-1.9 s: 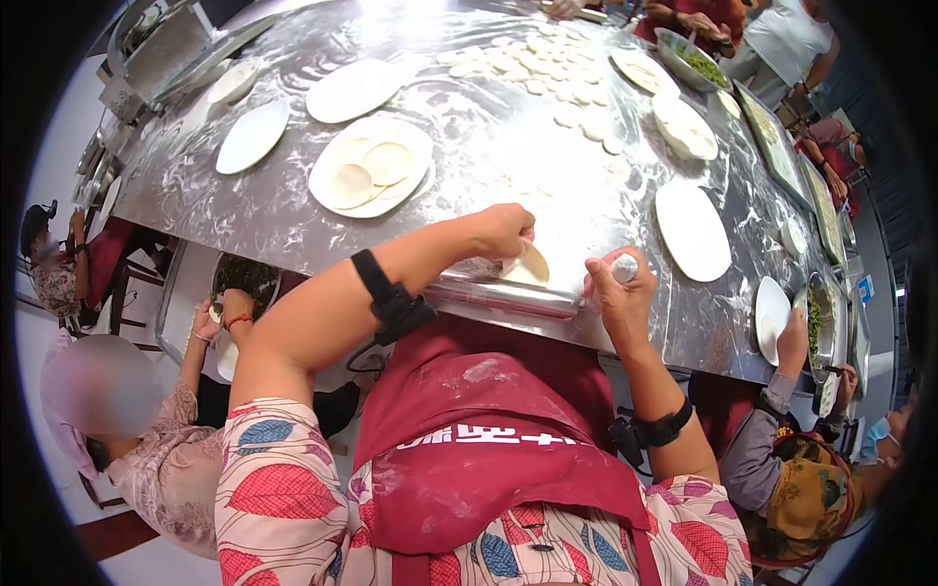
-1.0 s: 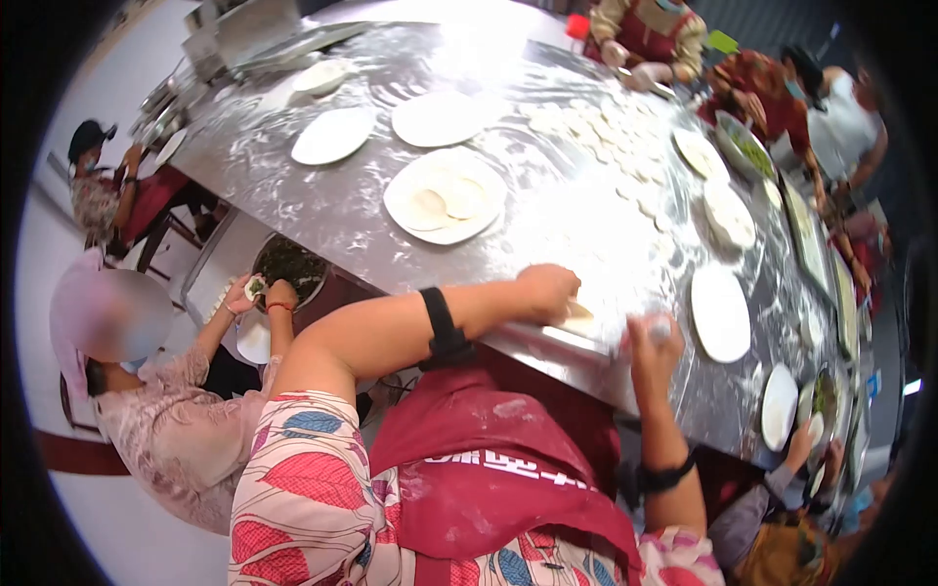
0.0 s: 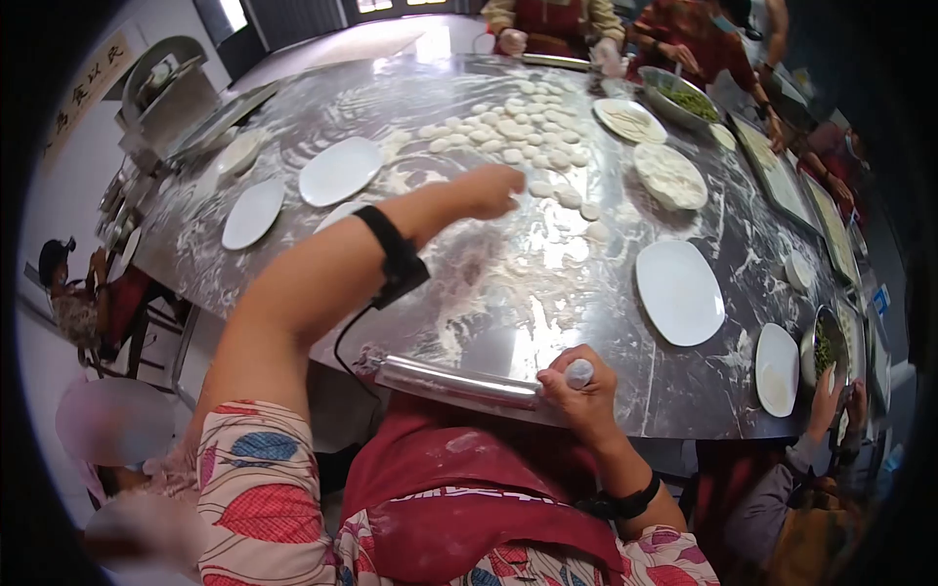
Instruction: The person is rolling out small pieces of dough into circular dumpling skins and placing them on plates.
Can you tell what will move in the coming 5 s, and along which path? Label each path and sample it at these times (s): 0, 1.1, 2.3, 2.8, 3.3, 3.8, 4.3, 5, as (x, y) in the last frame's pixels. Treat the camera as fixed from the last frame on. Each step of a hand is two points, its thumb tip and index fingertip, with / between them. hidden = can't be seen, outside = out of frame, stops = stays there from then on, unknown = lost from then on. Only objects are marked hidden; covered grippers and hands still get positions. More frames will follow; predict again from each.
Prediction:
steel rolling pin with handle: (462, 384) (469, 395) (464, 388) (471, 359) (471, 353) (470, 370) (466, 384) (469, 351)
dough piece / dumpling skin: (591, 211) (506, 333) (495, 350) (497, 337) (509, 334) (503, 338) stops
left hand: (513, 206)/(518, 191) (507, 333)/(513, 324) (476, 340)/(482, 332) (491, 339)/(490, 331) (502, 328)/(497, 323) (492, 337)/(492, 329) (485, 335)/(484, 327) (502, 327)/(499, 321)
right hand: (539, 374)/(556, 375) (541, 374)/(555, 380) (544, 351)/(559, 362) (538, 300)/(551, 310) (535, 291)/(550, 301) (543, 319)/(558, 331) (543, 337)/(557, 346) (529, 280)/(543, 289)

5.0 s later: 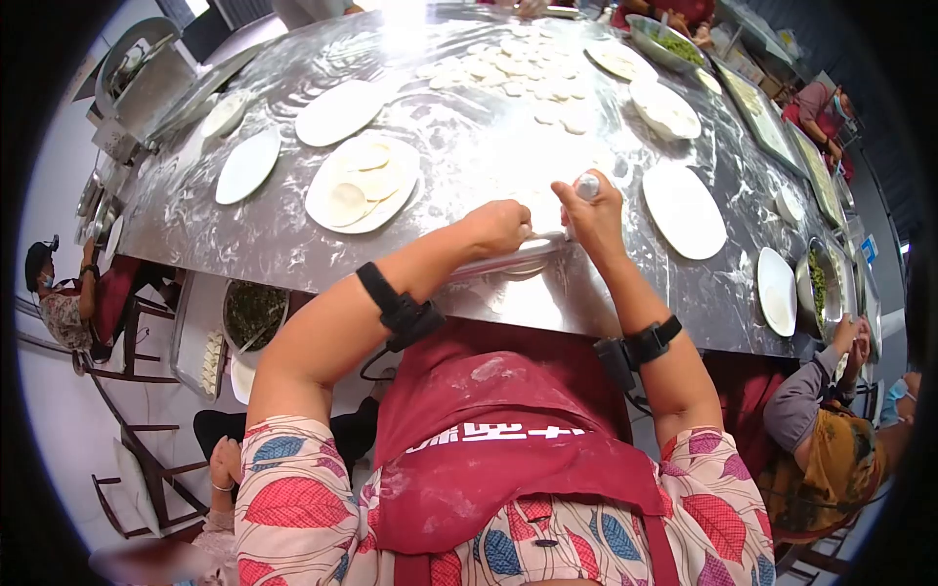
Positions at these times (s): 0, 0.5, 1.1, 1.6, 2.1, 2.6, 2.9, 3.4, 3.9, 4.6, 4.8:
steel rolling pin with handle: (501, 261) (499, 267) (522, 303) (536, 290) (531, 285) (509, 304) (503, 279) (506, 275) (505, 262) (504, 288) (504, 262)
dough piece / dumpling skin: (525, 261) (522, 247) (509, 264) (702, 213) stops
dough piece / dumpling skin: hidden hidden hidden hidden (613, 102) (527, 255) (512, 256) (518, 265) (521, 251) (522, 260) (526, 254)
left hand: (530, 238)/(524, 234) (509, 242)/(511, 237) (527, 232)/(520, 230) (619, 145)/(621, 129) (601, 140)/(607, 138) (527, 241)/(526, 235) (511, 248)/(511, 240) (510, 252)/(506, 247) (516, 244)/(517, 238) (514, 252)/(512, 249) (522, 237)/(519, 235)
right hand: (557, 187)/(570, 196) (566, 206)/(580, 217) (579, 282)/(594, 288) (583, 299)/(596, 295) (584, 299)/(597, 293) (590, 287)/(596, 292) (578, 222)/(582, 228) (573, 211)/(584, 226) (562, 192)/(573, 204) (577, 236)/(590, 249) (561, 187)/(576, 201)

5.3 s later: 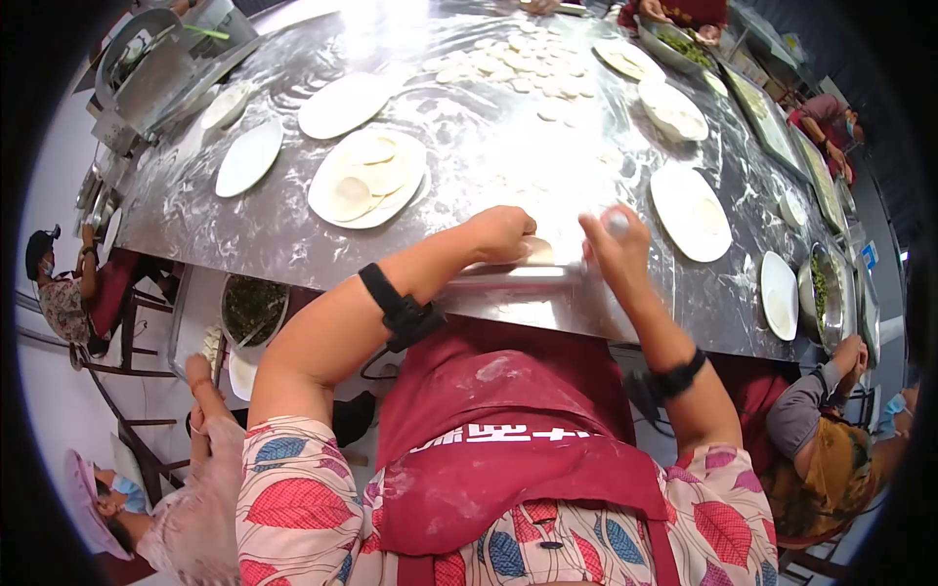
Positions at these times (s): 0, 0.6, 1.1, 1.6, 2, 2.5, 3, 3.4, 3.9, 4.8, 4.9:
steel rolling pin with handle: (510, 275) (510, 297) (512, 283) (514, 269) (527, 304) (542, 305) (549, 300) (544, 304) (555, 292) (543, 306) (532, 310)
dough piece / dumpling skin: (533, 252) (532, 261) (535, 257) (529, 253) (531, 278) (526, 275) (533, 265) (549, 265) (669, 180) (676, 194) (676, 194)
dough piece / dumpling skin: hidden hidden hidden hidden hidden (608, 169) (608, 169) (608, 169) (616, 170) (630, 171) (617, 181)
left hand: (524, 245)/(521, 243) (521, 252)/(522, 250) (522, 252)/(525, 247) (520, 243)/(524, 245) (528, 267)/(525, 253) (531, 239)/(530, 237) (549, 244)/(540, 246) (558, 250)/(556, 237) (662, 166)/(671, 152) (636, 162)/(630, 156) (619, 175)/(614, 169)
right hand: (584, 218)/(596, 231) (589, 250)/(600, 262) (588, 229)/(600, 243) (581, 203)/(595, 218) (590, 275)/(603, 284) (587, 309)/(605, 307) (591, 306)/(608, 305) (590, 308)/(605, 307) (596, 306)/(610, 306) stops

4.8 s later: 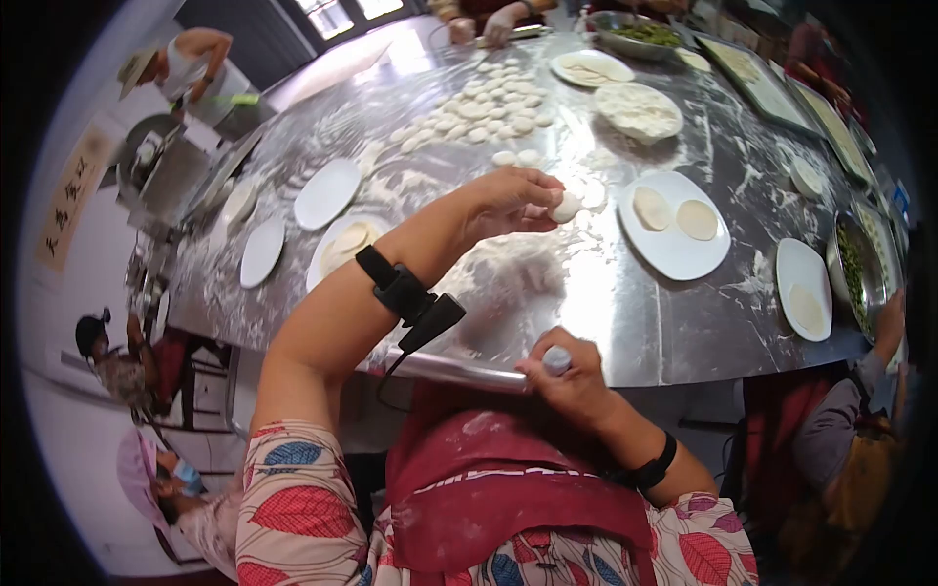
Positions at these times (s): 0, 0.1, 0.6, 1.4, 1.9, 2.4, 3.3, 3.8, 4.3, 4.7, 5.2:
steel rolling pin with handle: (462, 374) (456, 377) (460, 351) (457, 344) (462, 328) (461, 348) (455, 362) (457, 355) (458, 344) (456, 356) (456, 347)
dough piece / dumpling skin: (564, 207) (544, 225) (480, 318) (481, 323) (491, 303) (487, 314) stops
left hand: (561, 197)/(562, 190) (536, 221)/(540, 211) (476, 324)/(480, 311) (469, 317)/(470, 312) (482, 304)/(478, 297) (474, 312)/(476, 304) stops
right hand: (519, 364)/(538, 361) (519, 362)/(533, 363) (518, 289)/(531, 295) (512, 275)/(528, 286) (500, 253)/(516, 261) (517, 284)/(533, 294) (517, 309)/(533, 315) (518, 296)/(535, 305) (513, 276)/(530, 287) (517, 295)/(535, 306) (512, 289)/(530, 298)

